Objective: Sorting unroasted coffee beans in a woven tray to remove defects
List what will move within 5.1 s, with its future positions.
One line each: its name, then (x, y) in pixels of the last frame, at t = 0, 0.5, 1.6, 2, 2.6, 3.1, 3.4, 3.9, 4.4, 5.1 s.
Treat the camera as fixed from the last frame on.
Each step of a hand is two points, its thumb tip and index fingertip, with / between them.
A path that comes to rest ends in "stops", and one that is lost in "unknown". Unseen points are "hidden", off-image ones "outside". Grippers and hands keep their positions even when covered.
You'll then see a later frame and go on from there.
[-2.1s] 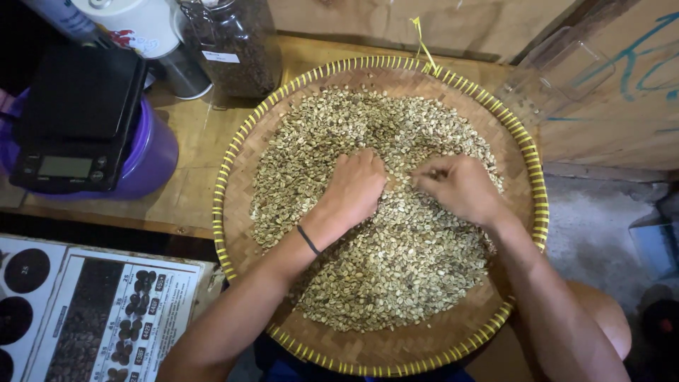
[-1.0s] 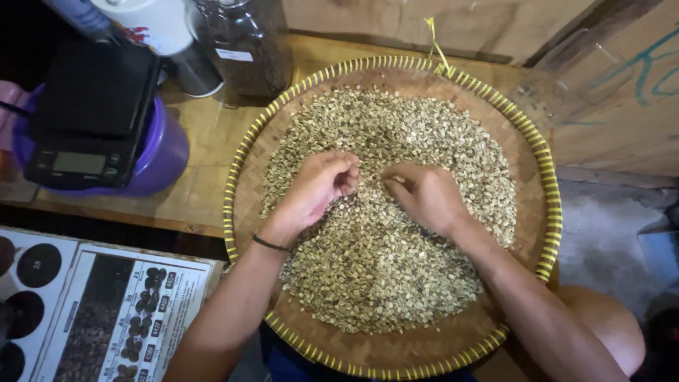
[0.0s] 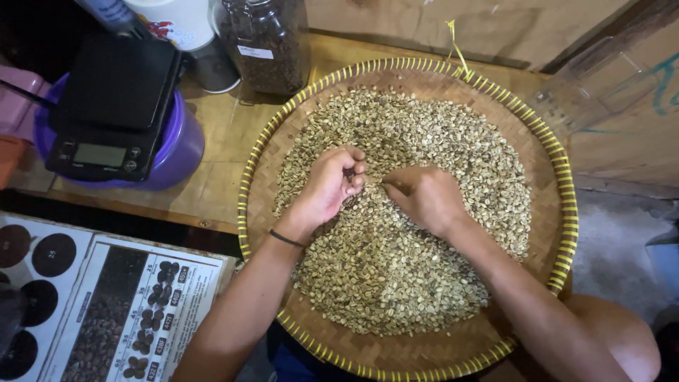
left hand: (356, 161)/(362, 153) (356, 162)/(362, 153) (345, 191)/(348, 192) (347, 199)/(341, 200) (361, 161)/(370, 168) (371, 163)/(378, 163) (386, 157)/(391, 151) (381, 161)/(382, 162) (360, 144)/(363, 158) (370, 140)/(377, 148)
right hand: (386, 193)/(381, 184) (387, 194)/(388, 195) (435, 160)/(433, 166) (426, 165)/(405, 158) (398, 176)/(402, 174) (452, 162)/(443, 151) (449, 148)/(435, 148) (408, 162)/(399, 149) (404, 162)/(404, 154) (403, 155)/(403, 151)

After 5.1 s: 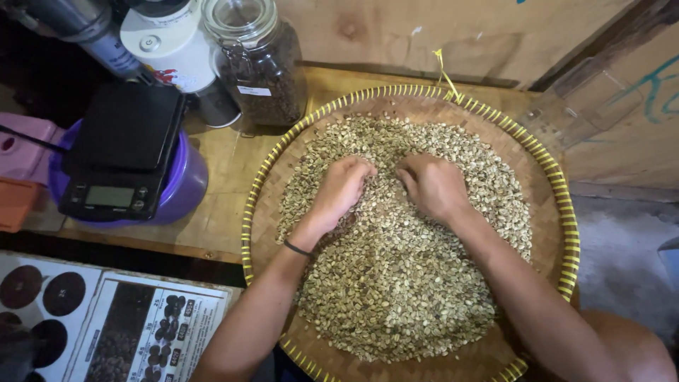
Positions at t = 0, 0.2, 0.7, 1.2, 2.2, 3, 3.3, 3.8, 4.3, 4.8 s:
left hand: (367, 167)/(374, 175) (371, 168)/(380, 170) (391, 171)/(396, 170) (394, 176)/(389, 179) (395, 168)/(397, 171) (370, 177)/(372, 192) (382, 181)/(383, 191) (399, 204)/(405, 199) (406, 224)/(412, 217) (411, 224)/(420, 222)
right hand: (400, 179)/(400, 175) (418, 179)/(416, 181) (435, 178)/(436, 191) (437, 181)/(436, 186) (447, 167)/(440, 169) (417, 175)/(409, 162) (411, 183)/(404, 174) (438, 198)/(430, 201) (426, 224)/(423, 221) (457, 199)/(440, 199)

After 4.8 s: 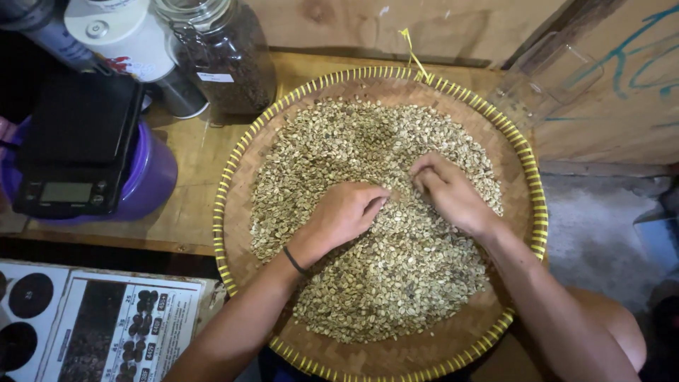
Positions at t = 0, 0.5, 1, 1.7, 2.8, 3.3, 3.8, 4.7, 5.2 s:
left hand: (381, 206)/(391, 204) (373, 205)/(376, 202) (379, 197)/(381, 198) (383, 193)/(384, 188) (372, 183)/(373, 181) (344, 152)/(357, 157) (364, 170)/(372, 163) (394, 169)/(392, 176) (359, 150)/(360, 162)
right hand: (426, 179)/(410, 180) (392, 207)/(383, 204) (407, 182)/(406, 178) (406, 176)/(405, 169) (391, 182)/(396, 182) (414, 169)/(403, 157) (408, 181)/(410, 178) (435, 142)/(435, 145) (399, 165)/(395, 160)

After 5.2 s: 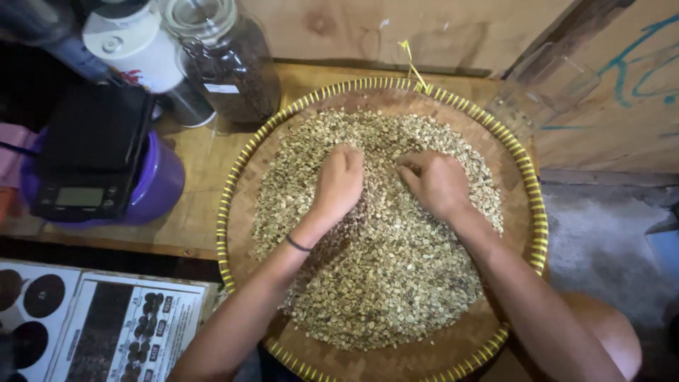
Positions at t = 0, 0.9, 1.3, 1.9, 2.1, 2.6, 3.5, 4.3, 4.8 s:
left hand: (358, 157)/(360, 169) (350, 160)/(357, 164) (355, 165)/(362, 171) (375, 185)/(377, 183) (371, 193)/(378, 190) (382, 211)/(386, 211) (393, 177)/(407, 159) (377, 193)/(369, 157) (380, 191)/(370, 152)
right hand: (397, 172)/(394, 168) (416, 165)/(401, 172) (402, 181)/(401, 177) (408, 166)/(406, 168) (413, 170)/(406, 165) (416, 186)/(397, 185) (414, 167)/(378, 185) (459, 145)/(459, 148) (568, 82)/(551, 85)

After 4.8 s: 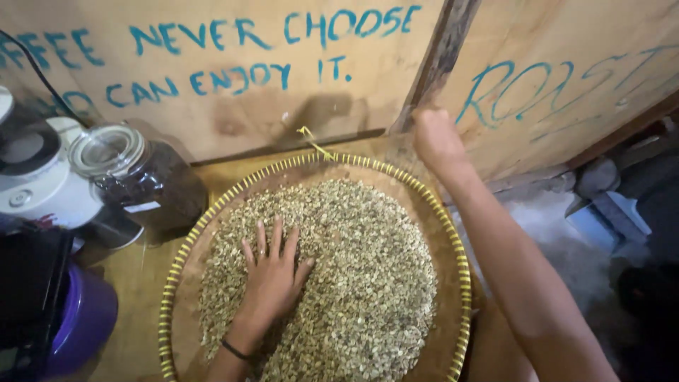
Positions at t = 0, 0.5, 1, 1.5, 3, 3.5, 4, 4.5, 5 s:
left hand: (313, 258)/(296, 225) (312, 260)/(298, 228) (283, 274)/(257, 247) (278, 273)/(259, 247) (274, 287)/(280, 284) (295, 299)/(296, 293) (291, 275)/(292, 275) (301, 292)/(310, 285) (304, 283)/(316, 277)
right hand: (431, 131)/(422, 135) (389, 153)/(382, 148) (319, 275)/(330, 234) (364, 269)/(344, 263) (303, 278)/(296, 276) (326, 265)/(321, 263) (333, 274)/(327, 274) (339, 276)/(335, 277) (345, 245)/(336, 250)

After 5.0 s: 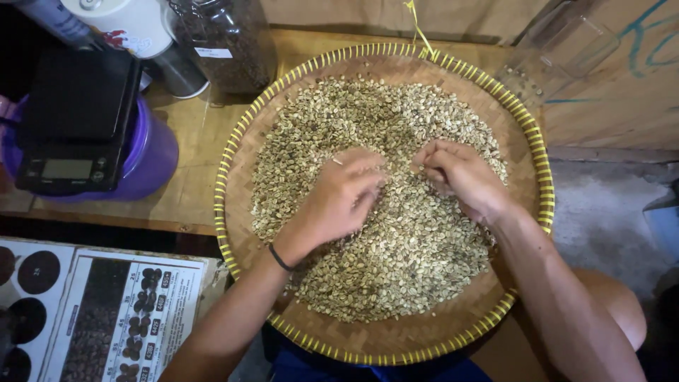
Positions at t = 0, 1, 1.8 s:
left hand: (370, 188)/(385, 185) (359, 178)/(365, 173) (379, 174)/(379, 168)
right hand: (429, 159)/(415, 163) (384, 179)/(378, 172) (398, 176)/(390, 168)

